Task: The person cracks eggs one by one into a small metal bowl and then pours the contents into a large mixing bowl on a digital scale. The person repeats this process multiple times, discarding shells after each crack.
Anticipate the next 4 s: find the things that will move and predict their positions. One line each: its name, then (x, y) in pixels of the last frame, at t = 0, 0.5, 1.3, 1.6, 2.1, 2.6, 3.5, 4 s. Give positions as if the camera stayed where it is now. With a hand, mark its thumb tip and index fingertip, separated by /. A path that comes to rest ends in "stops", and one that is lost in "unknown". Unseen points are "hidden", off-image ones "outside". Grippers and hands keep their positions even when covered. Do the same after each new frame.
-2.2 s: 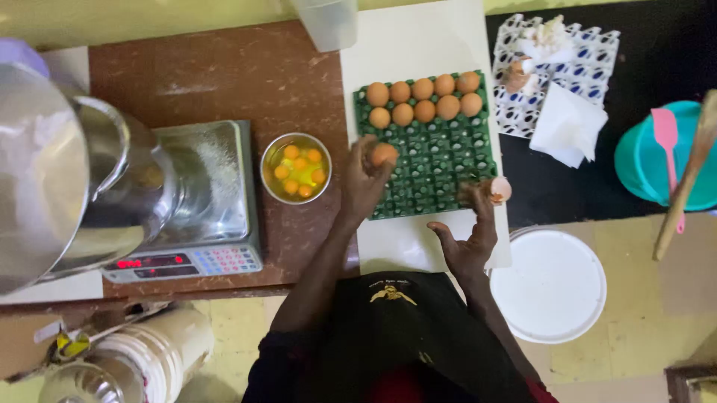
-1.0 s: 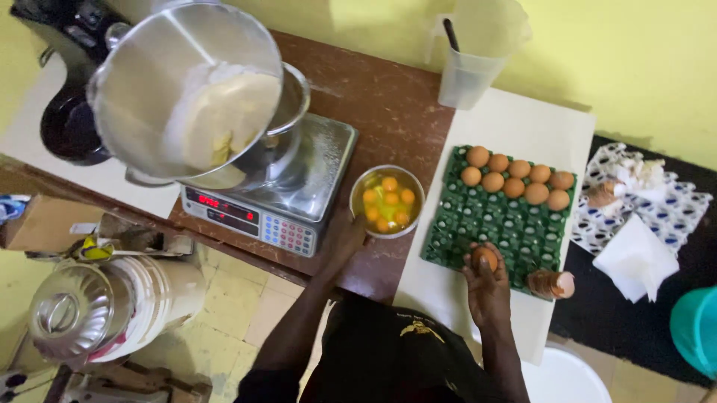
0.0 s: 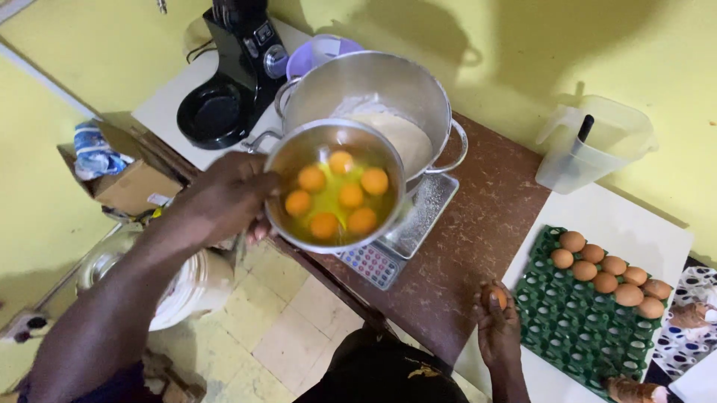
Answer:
small metal bowl: (335, 186) (310, 74) (329, 76) (318, 74) (292, 82) (271, 63) (288, 38) (295, 34)
brown egg: (496, 298) (493, 308) (487, 280) (485, 280) (485, 277) (487, 278) (496, 287) (496, 287)
left hand: (283, 179)/(280, 204) (259, 71)/(271, 98) (288, 70)/(292, 90) (272, 75)/(276, 100) (243, 83)/(251, 106) (224, 66)/(232, 93) (250, 32)/(248, 65) (254, 30)/(259, 59)
right hand: (494, 297)/(496, 282) (489, 306)/(496, 295) (481, 275)/(490, 268) (479, 276)/(487, 268) (479, 273)/(487, 266) (481, 274)/(490, 266) (490, 281)/(499, 274) (489, 283)/(499, 276)

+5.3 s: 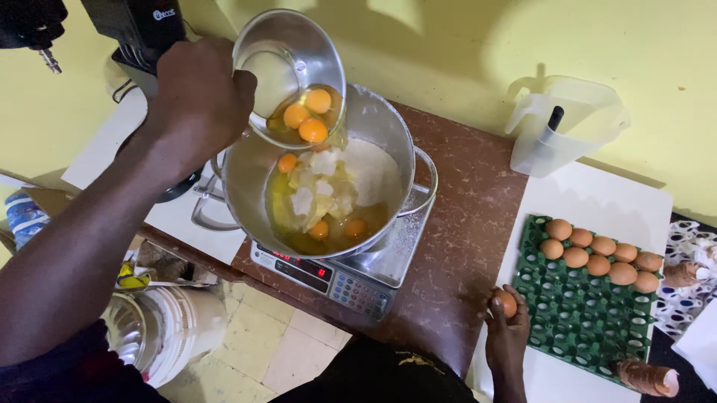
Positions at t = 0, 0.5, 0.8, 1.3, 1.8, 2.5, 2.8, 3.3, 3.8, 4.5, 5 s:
small metal bowl: (289, 79) (285, 76) (272, 75) (266, 65) (283, 81) (309, 93) (316, 97) (330, 170) (349, 143) (466, 267) (475, 267)
brown egg: (505, 303) (505, 304) (503, 302) (504, 302) (504, 302) (502, 301) (502, 300) (490, 298) (520, 320) (535, 333) (492, 322)
left hand: (243, 71)/(227, 76) (237, 68)/(221, 71) (224, 71)/(211, 77) (215, 51)/(200, 58) (236, 80)/(226, 38) (249, 113)/(239, 45) (256, 118)/(255, 58) (283, 184)/(295, 180) (311, 189)/(317, 199) (447, 284)/(444, 278) (475, 338)/(494, 314)
right hand: (497, 299)/(506, 287) (498, 300)/(507, 289) (497, 298)/(504, 286) (498, 298)/(506, 288) (497, 297)/(503, 286) (495, 297)/(502, 286) (496, 297)/(503, 285) (482, 299)/(488, 283) (512, 318)/(516, 301) (525, 333)/(537, 313) (485, 324)/(484, 305)

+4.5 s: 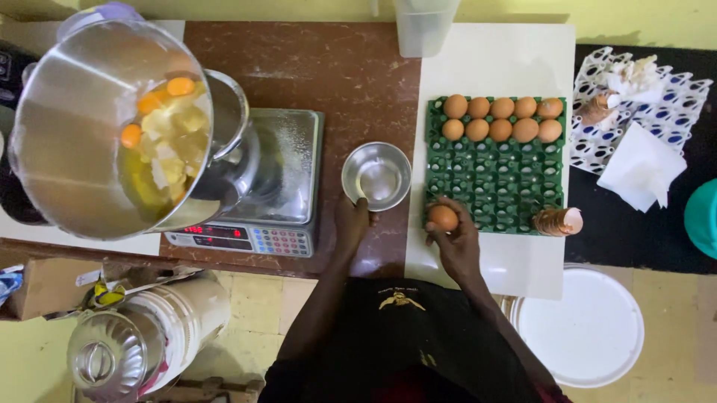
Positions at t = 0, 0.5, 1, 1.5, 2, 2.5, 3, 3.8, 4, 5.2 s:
brown egg: (443, 218) (399, 222) (384, 227) (389, 227) (374, 179) (372, 174) (372, 171) (373, 173) (373, 173) (497, 189)
left hand: (363, 200)/(362, 195) (388, 242)/(397, 215) (389, 237)/(385, 217) (394, 238)/(390, 218) (369, 186)/(367, 169) (368, 186)/(373, 158) (365, 185)/(375, 156) (360, 187)/(365, 161) (363, 184)/(355, 160) (503, 199)/(494, 174)
right hand: (431, 222)/(442, 199) (391, 227)/(392, 209) (424, 226)/(427, 203) (433, 220)/(432, 203) (384, 186)/(380, 159) (369, 185)/(366, 165) (372, 179)/(382, 186) (385, 183)/(382, 156) (380, 188)/(390, 156) (460, 250)/(476, 228)

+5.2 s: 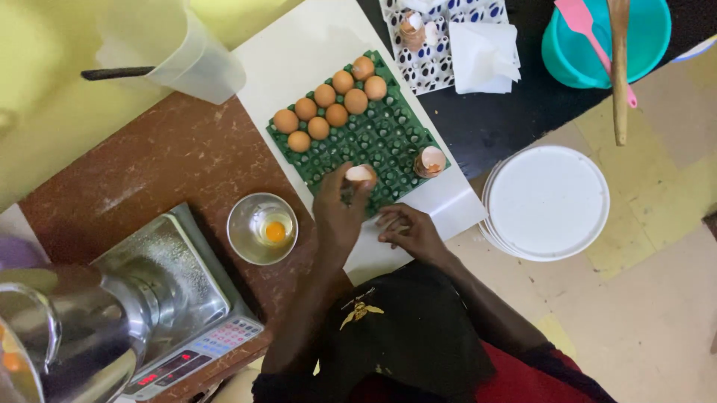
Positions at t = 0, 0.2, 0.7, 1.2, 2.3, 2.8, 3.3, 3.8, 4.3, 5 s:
brown egg: (360, 176) (392, 171) (405, 180) stops
brown egg: (298, 141) (298, 141) (298, 141) (295, 143) (296, 250) (307, 248) (291, 250) (224, 227) (217, 232) (241, 219)
left hand: (368, 183)/(350, 164) (402, 180)/(383, 157) (349, 145)/(335, 128) (304, 142)/(284, 131) (309, 253)/(286, 237) (317, 253)/(300, 237) (304, 256)/(281, 236) (237, 236)/(219, 216) (229, 240)/(209, 214) (233, 244)/(216, 218)
right hand: (378, 239)/(380, 209) (394, 227)/(397, 203) (394, 231)/(393, 213) (379, 236)/(375, 215) (349, 246)/(343, 226) (354, 248)/(345, 229) (328, 251)/(319, 232) (218, 236)/(204, 222) (206, 250)/(214, 242) (257, 222)/(248, 203)

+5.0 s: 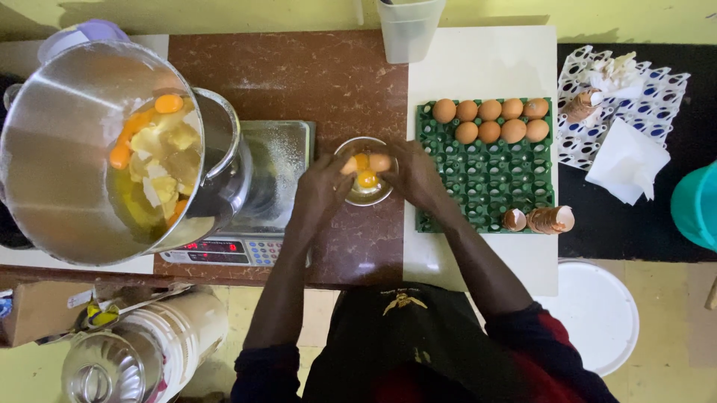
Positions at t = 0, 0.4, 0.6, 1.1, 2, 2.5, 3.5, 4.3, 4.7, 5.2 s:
brown egg: (365, 163) (364, 172) (363, 172) (377, 175) (515, 221) stops
brown egg: (466, 132) (466, 132) (466, 132) (466, 132) (466, 132) (466, 132) (470, 136) (369, 222) (368, 207) (370, 217)
left hand: (351, 179)/(354, 150) (353, 184)/(340, 166) (354, 179)/(332, 163) (392, 185)/(375, 167) (528, 234)/(528, 208) (473, 147)/(472, 127) (461, 142)/(473, 122) (379, 224)/(356, 205) (376, 213)/(363, 195) (379, 224)/(368, 202)
right hand: (380, 175)/(383, 155) (377, 175)/(390, 152) (374, 183)/(386, 159) (380, 190)/(392, 167) (470, 267)/(473, 251) (471, 249)/(463, 241) (469, 252)/(468, 238) (450, 238)/(451, 223) (452, 238)/(451, 223) (439, 233)/(438, 220)

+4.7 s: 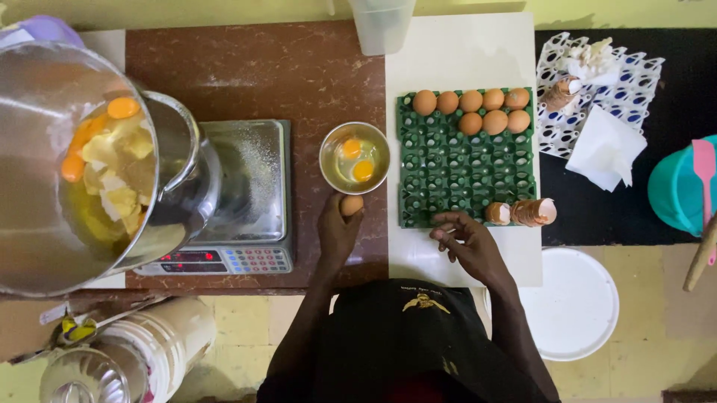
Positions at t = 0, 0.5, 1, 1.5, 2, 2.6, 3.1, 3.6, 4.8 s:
brown egg: (352, 205) (355, 214) (366, 216) (364, 169) (357, 161) (352, 153) (361, 163) (356, 163) (502, 217)
left hand: (361, 211)/(346, 192) (365, 222)/(352, 199) (373, 228)/(364, 203) (361, 180)/(354, 159) (358, 176)/(355, 148) (340, 172)/(349, 140) (348, 175)/(335, 154) (360, 167)/(349, 148) (505, 230)/(511, 204)
right hand: (439, 234)/(437, 217) (426, 229)/(424, 215) (415, 224)/(415, 206) (376, 172)/(370, 147) (360, 168)/(362, 160) (353, 160)/(346, 136) (378, 171)/(379, 144) (358, 178)/(367, 149) (449, 260)/(457, 260)

